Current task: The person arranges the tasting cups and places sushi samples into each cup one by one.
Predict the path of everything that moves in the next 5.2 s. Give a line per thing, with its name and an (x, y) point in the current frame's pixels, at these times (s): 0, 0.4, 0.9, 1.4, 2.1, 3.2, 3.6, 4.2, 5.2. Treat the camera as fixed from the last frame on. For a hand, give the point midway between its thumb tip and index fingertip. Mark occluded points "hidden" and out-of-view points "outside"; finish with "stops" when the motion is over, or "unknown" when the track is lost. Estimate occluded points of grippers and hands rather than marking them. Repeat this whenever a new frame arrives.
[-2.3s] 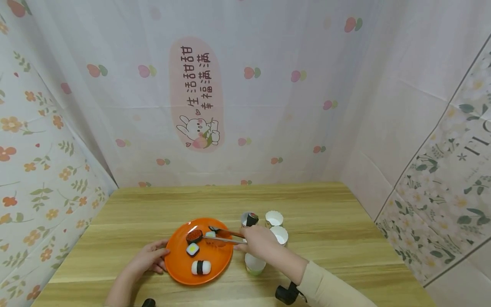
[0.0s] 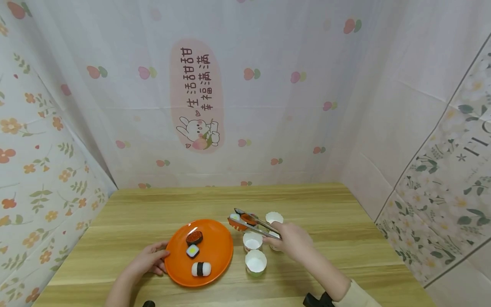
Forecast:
metal tongs: (255, 224) (264, 222) (273, 221) (284, 221) (292, 222) (294, 223) (291, 222) (283, 222) (262, 232)
pale green topped sushi roll: (235, 218) (242, 215) (253, 213) (263, 212) (272, 213) (272, 222) stops
right hand: (270, 241) (277, 239) (285, 232) (296, 238) (303, 237) (304, 239) (301, 236) (294, 239) (277, 248)

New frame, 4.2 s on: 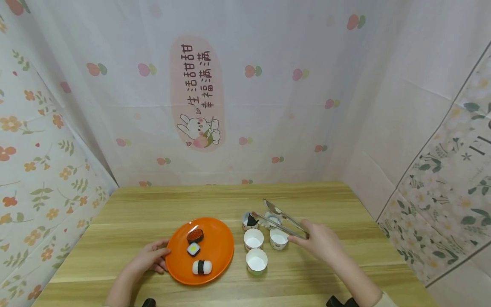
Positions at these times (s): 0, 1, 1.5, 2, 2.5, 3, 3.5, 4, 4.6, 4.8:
metal tongs: (284, 221) (263, 231) (253, 237) (245, 245) (237, 254) (232, 258) (230, 259) (227, 260) stops
right hand: (295, 238) (278, 247) (272, 254) (263, 260) (256, 267) (249, 267) (247, 268) (246, 269) stops

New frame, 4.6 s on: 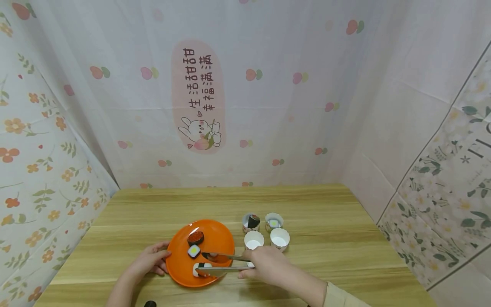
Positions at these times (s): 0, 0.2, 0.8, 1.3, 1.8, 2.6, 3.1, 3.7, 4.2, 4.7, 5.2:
metal tongs: (226, 263) (226, 264) (225, 263) (225, 265) (225, 265) (227, 262) (230, 259) (236, 253) (244, 248) (252, 244) (261, 242)
white nigiri with seaweed band: (203, 269) (203, 269) (203, 269) (202, 268) (202, 268) (205, 265) (208, 259) (213, 252) (221, 246) (228, 241) (237, 237)
right hand: (244, 274) (244, 274) (244, 275) (243, 276) (243, 275) (246, 274) (249, 270) (255, 266) (262, 262) (268, 258) (278, 258)

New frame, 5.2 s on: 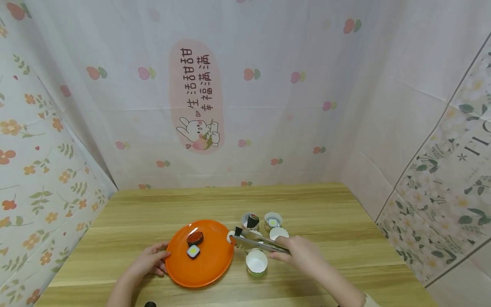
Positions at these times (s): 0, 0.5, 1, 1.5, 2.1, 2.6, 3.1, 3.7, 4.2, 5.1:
metal tongs: (260, 241) (269, 240) (274, 240) (275, 240) (275, 238) (274, 239) (269, 239) (265, 237) (260, 238) (246, 233)
white nigiri with seaweed band: (236, 237) (245, 235) (251, 234) (251, 236) (247, 241) stops
right hand: (278, 257) (285, 256) (289, 255) (289, 254) (289, 253) (288, 254) (285, 254) (282, 252) (278, 252) (264, 244)

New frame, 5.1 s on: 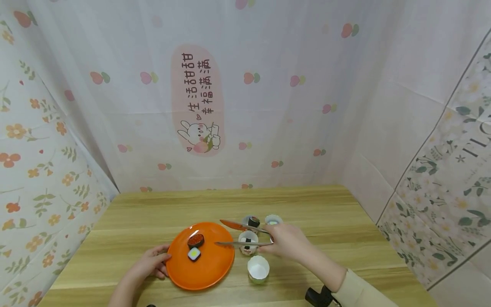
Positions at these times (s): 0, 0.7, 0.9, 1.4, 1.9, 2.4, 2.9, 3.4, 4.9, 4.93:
metal tongs: (246, 235) (233, 226) (232, 225) (223, 230) (221, 231) (217, 233) (214, 233) (212, 234) (208, 236) (208, 236)
right hand: (264, 246) (251, 233) (249, 232) (244, 236) (240, 236) (235, 237) (232, 238) (228, 239) (226, 242) (226, 243)

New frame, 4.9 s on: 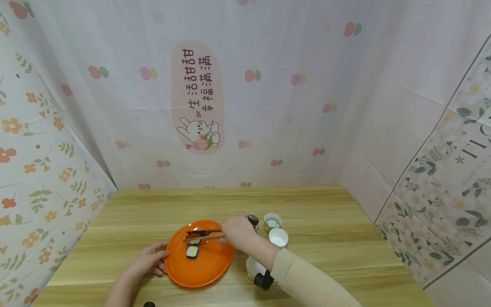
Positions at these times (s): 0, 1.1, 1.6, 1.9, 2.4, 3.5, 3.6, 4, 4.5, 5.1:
metal tongs: (207, 235) (214, 234) (219, 231) (224, 229) (230, 229) (250, 222) (254, 222) (263, 223) (274, 223) (285, 224)
red roe gunkan sushi: (193, 237) (199, 235) (202, 233) (207, 231) (212, 230) (230, 222) (234, 222) (243, 221) (253, 221) (264, 222)
right hand: (225, 241) (230, 241) (236, 240) (242, 239) (245, 236) (265, 229) (269, 231) (277, 232) (288, 235) (299, 237)

